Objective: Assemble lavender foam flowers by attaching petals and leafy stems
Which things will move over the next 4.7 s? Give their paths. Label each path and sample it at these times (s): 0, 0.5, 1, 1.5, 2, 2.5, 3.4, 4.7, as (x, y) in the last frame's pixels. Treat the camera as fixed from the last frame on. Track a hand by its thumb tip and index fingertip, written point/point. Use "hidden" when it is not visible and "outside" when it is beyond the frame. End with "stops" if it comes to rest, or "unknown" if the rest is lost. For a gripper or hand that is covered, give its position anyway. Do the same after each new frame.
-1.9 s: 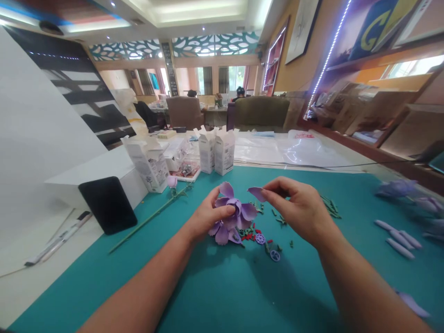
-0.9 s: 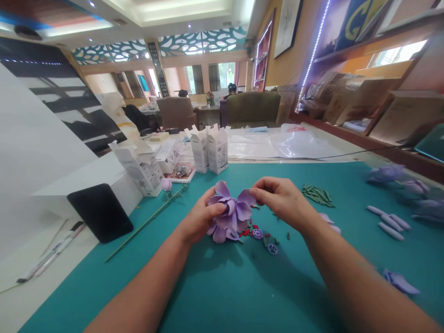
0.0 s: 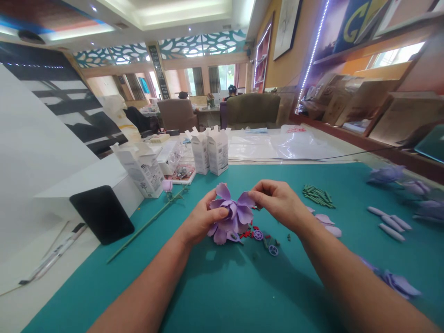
lavender flower head: (230, 210) (230, 210) (216, 195) (215, 195) (216, 195) (218, 196) (230, 206) (234, 209)
lavender petal: (246, 200) (245, 201) (225, 180) (222, 179) (224, 180) (225, 181) (243, 198) hidden
lavender petal: (233, 237) (233, 237) (233, 237) (230, 237) (231, 228) (240, 216) (259, 181) (242, 200)
left hand: (230, 211)/(229, 188) (231, 212)/(229, 189) (212, 192)/(211, 187) (211, 191)/(209, 184) (212, 192)/(210, 187) (213, 194)/(212, 185) (231, 212)/(223, 185) (238, 220)/(227, 184)
right hand: (248, 194)/(251, 201) (247, 194)/(251, 201) (243, 201)/(246, 211) (237, 231)/(235, 234) (233, 228)/(234, 231) (245, 216)/(243, 217) (261, 180)/(259, 183) (244, 197)/(245, 203)

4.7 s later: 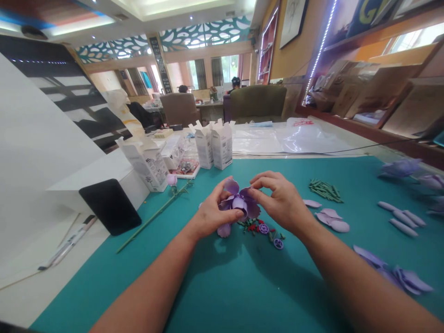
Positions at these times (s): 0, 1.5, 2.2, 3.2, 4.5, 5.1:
lavender flower head: (239, 203) (231, 197) (228, 199) (228, 198) (225, 193) (235, 201)
lavender petal: (248, 192) (243, 184) hidden hidden hidden hidden
left hand: (243, 213)/(231, 178) (233, 197)/(229, 182) (233, 197)/(227, 187) (231, 193)/(229, 191) (228, 190)/(225, 186) (240, 201)/(234, 187)
right hand: (249, 190)/(251, 196) (254, 181)/(249, 178) (241, 198)/(242, 197) (238, 199)/(240, 197) (240, 201)/(242, 195) (246, 186)/(247, 187)

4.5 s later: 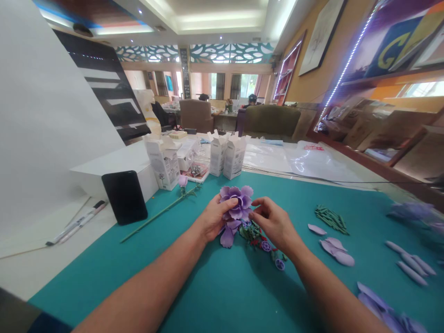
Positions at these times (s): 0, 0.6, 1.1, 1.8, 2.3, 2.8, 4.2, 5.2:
lavender flower head: (237, 203) (246, 212) (236, 203) (230, 194) (244, 207) (248, 213) (261, 201) (264, 206)
green stem with pink bud: (162, 211) (162, 211) (162, 211) (162, 211) (162, 211) (162, 211) (206, 189) (252, 204)
left hand: (241, 200)/(237, 196) (253, 213)/(245, 198) (227, 189)/(239, 198) (233, 196)/(229, 187) (246, 221)/(247, 191) (228, 195)/(233, 191) (205, 187)/(202, 193) (243, 202)/(237, 206)
right hand: (249, 213)/(251, 208) (259, 200)/(258, 200) (265, 195)/(262, 195) (248, 205)/(246, 212) (260, 200)/(239, 204) (259, 200)/(243, 203) (275, 190)/(265, 193) (272, 196)/(265, 195)

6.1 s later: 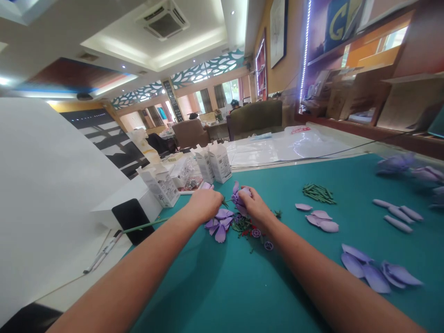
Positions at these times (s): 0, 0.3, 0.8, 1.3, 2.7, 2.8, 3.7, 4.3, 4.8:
lavender flower head: (240, 199) (240, 197) (240, 196) (241, 195) (234, 173) (225, 156) (192, 125) (184, 122) (193, 128)
green stem with pink bud: (170, 218) (170, 219) (171, 218) (174, 219) (218, 186) (195, 208) (217, 178) (214, 176) (220, 179)
left hand: (218, 203)/(216, 207) (217, 204)/(217, 208) (215, 206)/(217, 210) (216, 205)/(219, 208) (217, 192)/(216, 201) (214, 181)/(215, 192) (189, 157)/(200, 161) (200, 163)/(199, 159) (201, 169)/(201, 168)
right hand: (238, 191)/(238, 188) (238, 193)/(239, 187) (237, 193)/(240, 186) (239, 193)/(241, 187) (243, 176)/(249, 163) (246, 173)/(248, 167) (221, 197)/(221, 205) (224, 191)/(219, 207) (224, 194)/(223, 205)

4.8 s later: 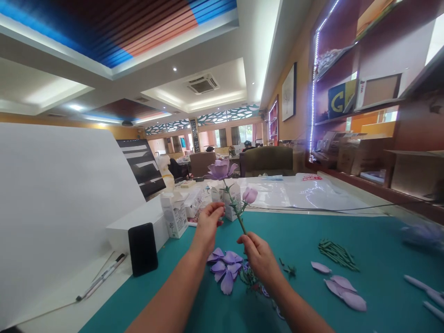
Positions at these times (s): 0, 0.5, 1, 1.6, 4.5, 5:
lavender flower head: (221, 170) (220, 175) (221, 167) (288, 173) (381, 230) (381, 230)
green stem with pink bud: (239, 219) (239, 222) (247, 216) (343, 225) outside outside
left hand: (224, 207)/(223, 205) (237, 211)/(233, 208) (232, 212)/(229, 210) (230, 239)/(229, 241) unknown
right hand: (241, 235)/(238, 246) (241, 238)/(239, 247) (250, 228)/(247, 237) (353, 240)/(344, 242) outside outside

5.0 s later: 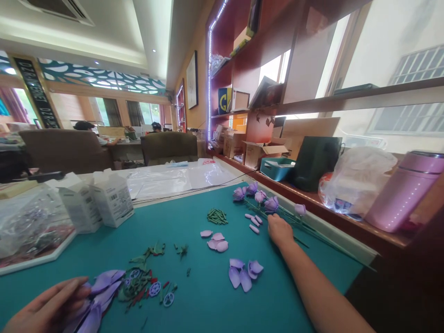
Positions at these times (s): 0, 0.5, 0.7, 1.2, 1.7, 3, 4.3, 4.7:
bunch of slim pale lavender buds: (254, 222) (254, 222) (254, 222) (251, 224) (240, 230) (214, 258) stops
right hand: (273, 222)/(269, 224) (265, 221)/(264, 222) (254, 219)/(252, 220) (251, 219)/(250, 216) (241, 229)/(240, 229) (204, 217)/(207, 214) (167, 252)/(163, 252) (168, 282)/(164, 290)

